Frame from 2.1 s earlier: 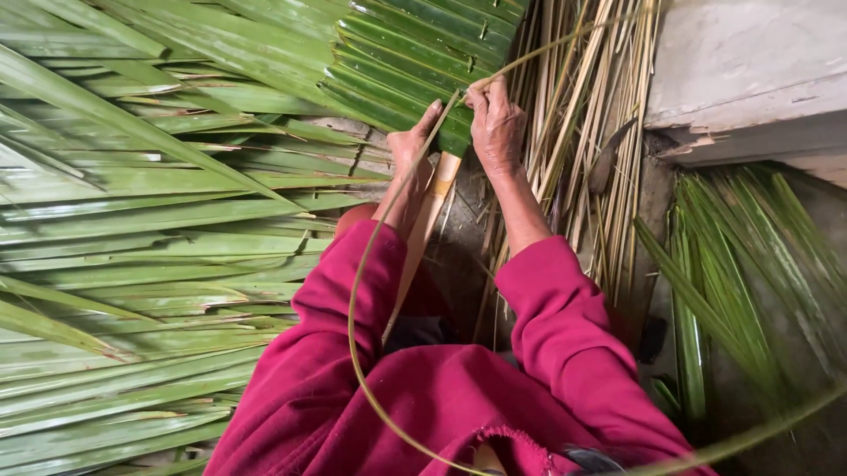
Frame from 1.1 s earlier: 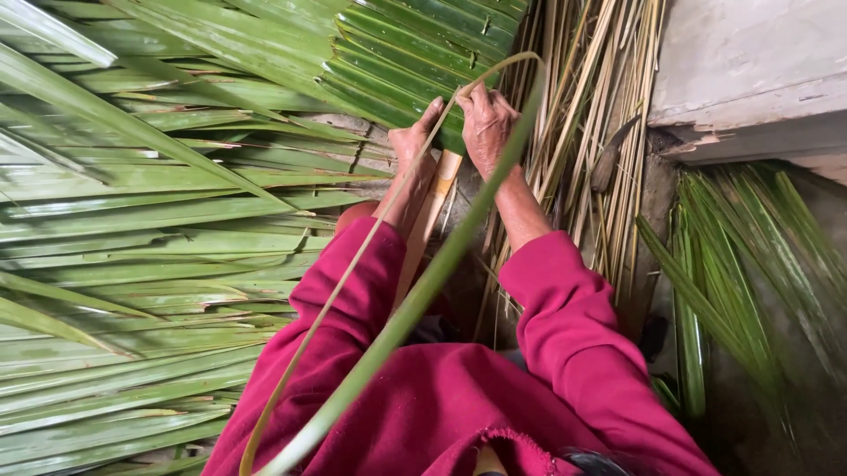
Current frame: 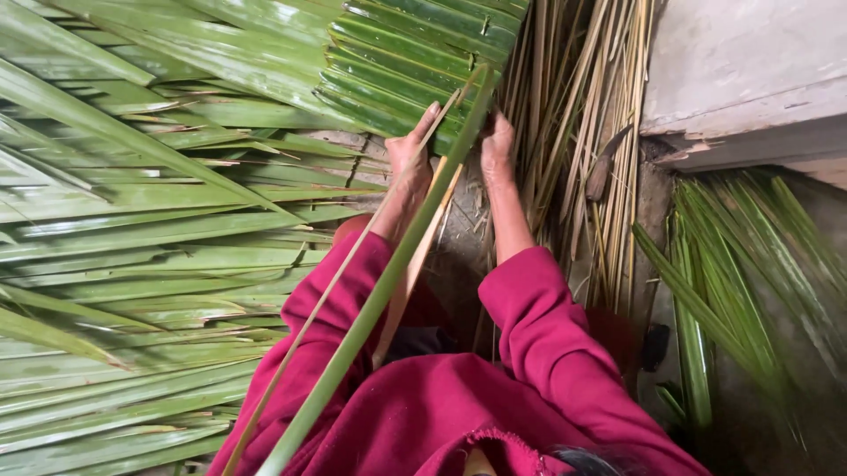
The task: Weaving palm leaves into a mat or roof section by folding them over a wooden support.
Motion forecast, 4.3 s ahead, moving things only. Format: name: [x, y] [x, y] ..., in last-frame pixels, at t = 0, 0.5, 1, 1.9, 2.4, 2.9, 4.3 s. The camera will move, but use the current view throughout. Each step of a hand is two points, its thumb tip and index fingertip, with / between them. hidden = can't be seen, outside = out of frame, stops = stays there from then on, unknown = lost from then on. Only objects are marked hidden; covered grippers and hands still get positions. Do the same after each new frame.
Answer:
woven palm leaf panel on wooden slat: [426, 66] [418, 70] [411, 65] [422, 73] [415, 75] [413, 80] [417, 84]
long thin stitching strip: [377, 304] [376, 161] [338, 175] [401, 302] [430, 297] [412, 273] [431, 78]
left hand: [435, 113]/[428, 126] [427, 102]/[420, 117] [415, 104]/[416, 102] [433, 111]/[420, 120] [426, 110]/[415, 119] [419, 112]/[420, 133] [439, 127]/[433, 133]
right hand: [472, 120]/[472, 97] [461, 175]/[457, 157] [457, 156]/[458, 138] [464, 135]/[445, 135] [466, 137]/[446, 139] [452, 133]/[456, 125] [417, 160]/[422, 160]

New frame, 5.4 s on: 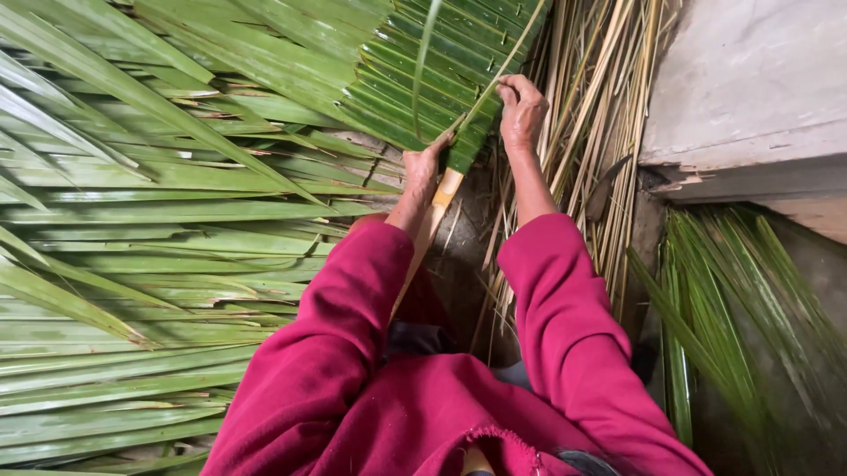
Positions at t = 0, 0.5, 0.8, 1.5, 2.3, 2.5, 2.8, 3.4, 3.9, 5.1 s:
woven palm leaf panel on wooden slat: [447, 74] [446, 74] [447, 72] [451, 69] [443, 77] [441, 81] [440, 75] [439, 80] [438, 82] [438, 97]
long thin stitching strip: [487, 93] [473, 95] [476, 91] [480, 87] [443, 55] [409, 44] [430, 45] [437, 54] [448, 60] [449, 75]
left hand: [448, 137]/[448, 138] [446, 134]/[445, 134] [446, 134]/[445, 133] [447, 137]/[447, 136] [450, 128]/[440, 130] [450, 128]/[440, 128] [450, 126]/[441, 125] [448, 130]/[440, 127] [444, 127]/[435, 138] [437, 153]/[448, 118]
right hand: [503, 91]/[499, 82] [484, 89]/[477, 83] [481, 87]/[478, 87] [484, 95]/[481, 87] [440, 138]/[453, 147] [432, 146]/[450, 143] [440, 144]/[449, 152] [432, 153]/[442, 135] [456, 148]/[448, 151] [457, 143]/[460, 155]

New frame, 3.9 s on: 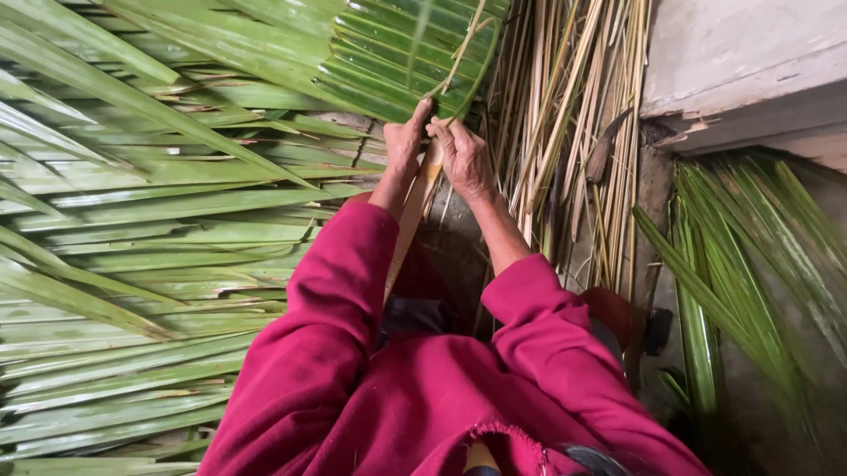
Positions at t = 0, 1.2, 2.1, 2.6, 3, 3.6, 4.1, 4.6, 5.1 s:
long thin stitching strip: [420, 33] [425, 49] [430, 39] [507, 50] [512, 60] [484, 41] [526, 65] [541, 60] [515, 83]
left hand: [428, 106]/[421, 119] [424, 134]/[432, 96] [431, 134]/[432, 95] [426, 133]/[433, 93] [431, 131]/[436, 91] [437, 131]/[436, 90] [439, 126]/[439, 84] stops
right hand: [437, 126]/[430, 130] [440, 122]/[445, 134] [422, 141]/[431, 112] [422, 138]/[432, 117] [428, 136]/[434, 122] [428, 146]/[431, 129] [433, 140]/[433, 135] [434, 135]/[435, 131] [422, 139]/[438, 106]

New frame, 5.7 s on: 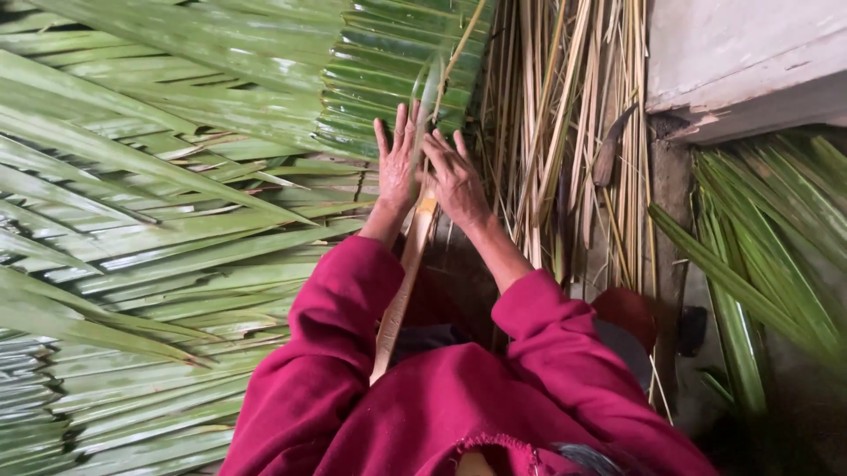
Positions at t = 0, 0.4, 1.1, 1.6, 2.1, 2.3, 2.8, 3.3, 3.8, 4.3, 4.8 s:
long thin stitching strip: [430, 93] [547, 133] [472, 97] [487, 55] [522, 99] [512, 99] [514, 162] [497, 174] [436, 72] [381, 81] [390, 79]
right hand: [413, 175]/[418, 144] [417, 177]/[419, 157] [417, 163]/[418, 144] [430, 136]/[428, 137] [424, 163]/[430, 147] [419, 160]/[421, 150] [416, 164]/[418, 150] [420, 157]/[416, 149] [416, 164]/[412, 166] [404, 192]/[398, 195] [399, 198]/[394, 195]

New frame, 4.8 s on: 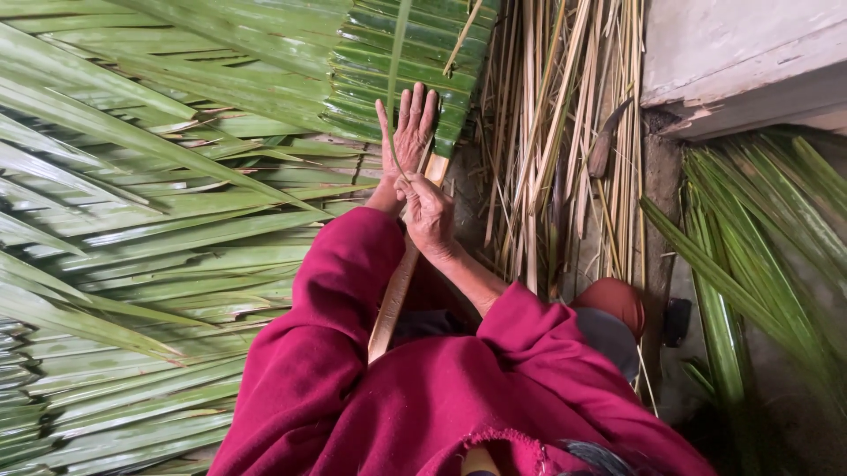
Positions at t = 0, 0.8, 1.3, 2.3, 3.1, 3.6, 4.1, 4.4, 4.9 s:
woven palm leaf panel on wooden slat: [413, 70] [413, 70] [401, 69] [407, 49] [427, 46] [437, 38] stops
long thin stitching strip: [397, 59] [400, 76] [277, 161] [525, 187] [473, 19] [515, 100] [621, 61] [468, 25] [429, 48]
bunch of green palm leaves: hidden hidden hidden hidden [736, 256] [736, 256] [741, 238] [745, 236] [736, 227]
left hand: [430, 128]/[432, 92] [379, 156]/[353, 127] [412, 170]/[389, 156] [440, 169]/[435, 172] [435, 157]/[428, 164] [442, 145]/[432, 155] stops
right hand: [403, 183]/[398, 180] [430, 147]/[429, 163] [412, 150]/[423, 142] [450, 139]/[458, 138] [671, 249]/[705, 216] [691, 238]/[728, 203] [698, 231]/[719, 212] [699, 229]/[731, 206] [717, 235]/[735, 212]

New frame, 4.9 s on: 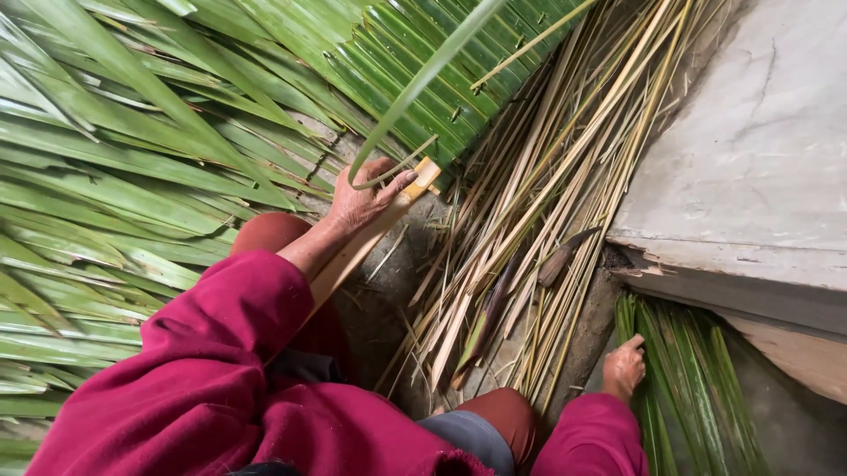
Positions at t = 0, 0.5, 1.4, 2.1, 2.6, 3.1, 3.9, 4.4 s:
woven palm leaf panel on wooden slat: [443, 77] [442, 79] [420, 95] [422, 109] stops
long thin stitching strip: [423, 77] [496, 98] [535, 159] [519, 162] stops
bunch of green palm leaves: [633, 357] [610, 357] [542, 319] [554, 325] [564, 308] stops
single green palm leaf: hidden hidden hidden hidden [572, 323] [555, 294] [511, 302] [490, 300]
single green palm leaf: hidden hidden hidden hidden hidden hidden [508, 216] [506, 245]
left hand: [409, 172]/[396, 181] [416, 184]/[404, 183] [413, 172]/[404, 169] [425, 264]/[428, 267] [485, 255]/[484, 252] [489, 263]/[484, 243] [512, 246]/[514, 234] [475, 238]/[475, 239]
right hand: [616, 355]/[636, 341] [603, 359]/[629, 343] [535, 299]/[580, 278] [557, 325]/[578, 322] [579, 317]/[588, 314] [565, 270]/[574, 257] [507, 239]/[508, 228] [498, 266]/[522, 249]

